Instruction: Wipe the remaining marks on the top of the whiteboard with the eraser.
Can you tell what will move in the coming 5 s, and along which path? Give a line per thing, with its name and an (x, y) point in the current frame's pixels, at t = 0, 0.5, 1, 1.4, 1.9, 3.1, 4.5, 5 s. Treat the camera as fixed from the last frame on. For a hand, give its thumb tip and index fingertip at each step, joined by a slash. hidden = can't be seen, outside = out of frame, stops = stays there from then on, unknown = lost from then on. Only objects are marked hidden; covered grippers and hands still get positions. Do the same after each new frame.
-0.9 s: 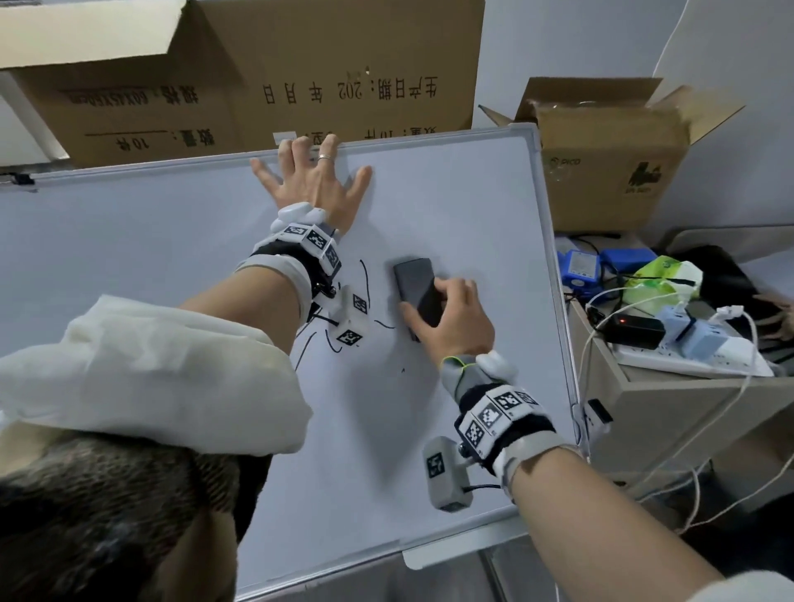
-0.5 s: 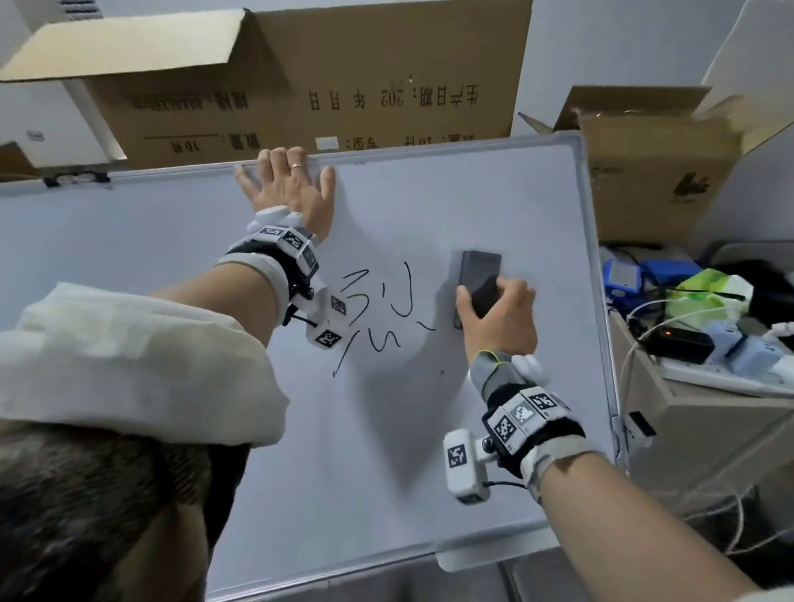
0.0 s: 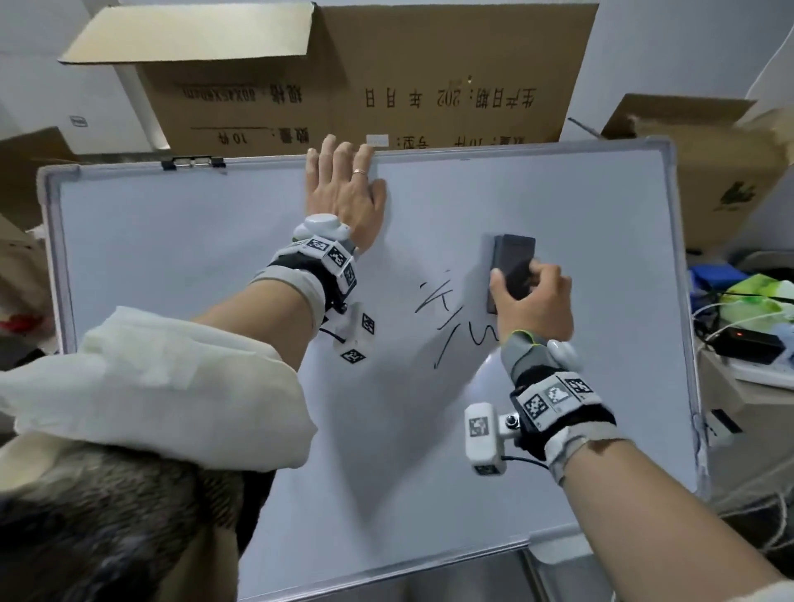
dark gray whiteboard eraser: (511, 272) (420, 292) (432, 309) (508, 315) (500, 333) (534, 347) (459, 183) (446, 262)
left hand: (375, 181)/(364, 151) (371, 184)/(367, 148) (386, 193)/(366, 151) (389, 195)/(366, 152) (394, 194)/(359, 150) (411, 181)/(363, 159) (360, 172)/(372, 159) (348, 190)/(351, 151)
right hand: (495, 272)/(525, 269) (409, 299)/(438, 280) (417, 315)/(449, 299) (495, 315)/(525, 314) (482, 336)/(511, 332) (519, 345)/(550, 354) (442, 184)/(469, 173) (433, 266)/(463, 254)

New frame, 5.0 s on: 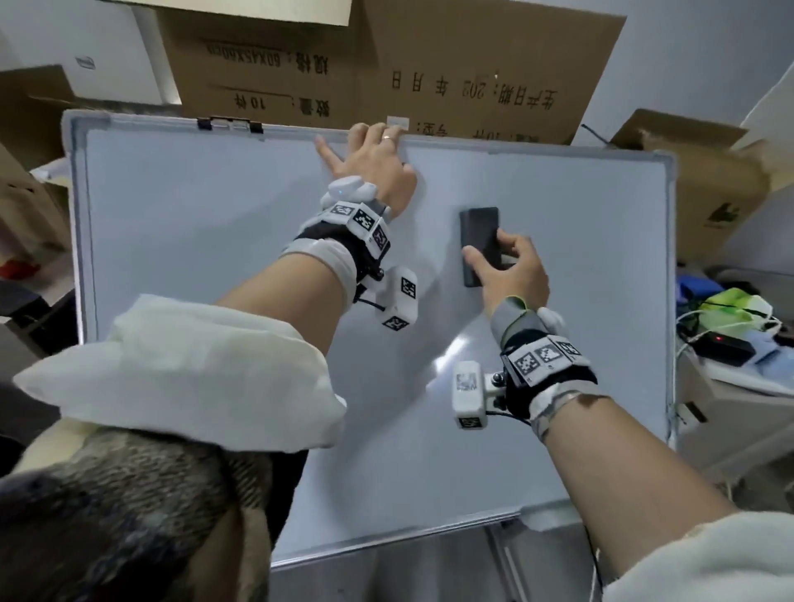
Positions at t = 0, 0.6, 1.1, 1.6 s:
dark gray whiteboard eraser: (480, 246) (501, 373) (650, 474) (602, 493)
left hand: (395, 166)/(399, 129) (432, 286)/(422, 258) (590, 376)/(586, 358) (571, 436)/(566, 435)
right hand: (469, 248)/(496, 239) (505, 373)/(505, 359) (662, 460)/(648, 475) (615, 468)/(632, 483)

